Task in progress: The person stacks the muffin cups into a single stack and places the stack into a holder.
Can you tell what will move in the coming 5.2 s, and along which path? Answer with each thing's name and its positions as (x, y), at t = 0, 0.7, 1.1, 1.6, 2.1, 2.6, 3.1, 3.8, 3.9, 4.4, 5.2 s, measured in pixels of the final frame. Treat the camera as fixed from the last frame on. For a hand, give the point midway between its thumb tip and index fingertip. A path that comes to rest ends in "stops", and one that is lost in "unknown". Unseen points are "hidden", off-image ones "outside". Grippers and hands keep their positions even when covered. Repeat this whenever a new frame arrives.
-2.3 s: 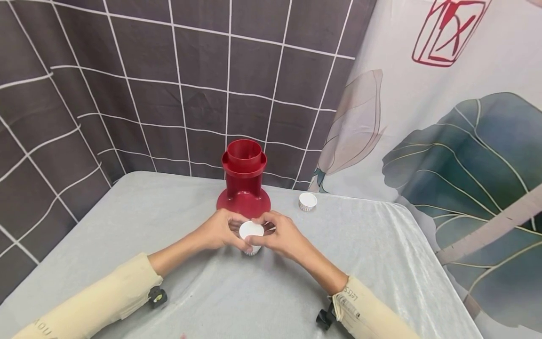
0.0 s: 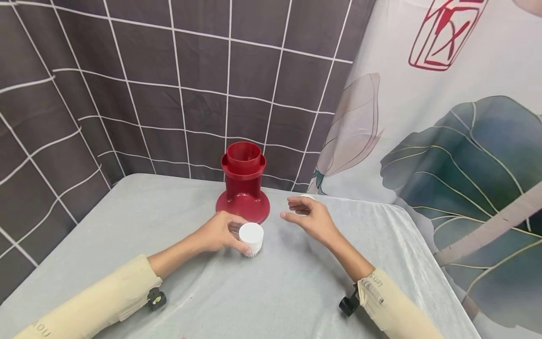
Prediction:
single white muffin cup: (307, 202) (307, 202) (307, 202) (307, 201) (306, 201) (305, 205) (296, 206) (275, 212) (272, 212) (261, 216) (252, 231)
right hand: (288, 208) (306, 198) (313, 196) (312, 198) (307, 201) (306, 202) (297, 203) (275, 210) (272, 210) (260, 214) (251, 231)

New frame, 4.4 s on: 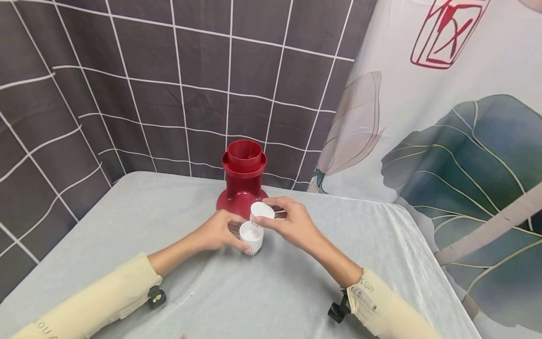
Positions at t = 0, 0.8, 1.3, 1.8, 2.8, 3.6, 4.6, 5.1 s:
stack of white muffin cups: (252, 238) (252, 238) (252, 238) (252, 238) (253, 235) (255, 207) (252, 141) (250, 138)
single white muffin cup: (262, 214) (252, 230) (251, 230) (251, 231) hidden hidden hidden hidden
left hand: (255, 240) (255, 242) (255, 241) (255, 242) (253, 229) (253, 194) (248, 124) (247, 123)
right hand: (261, 212) (252, 229) (252, 233) (252, 233) (258, 231) (262, 196) (258, 125) (255, 124)

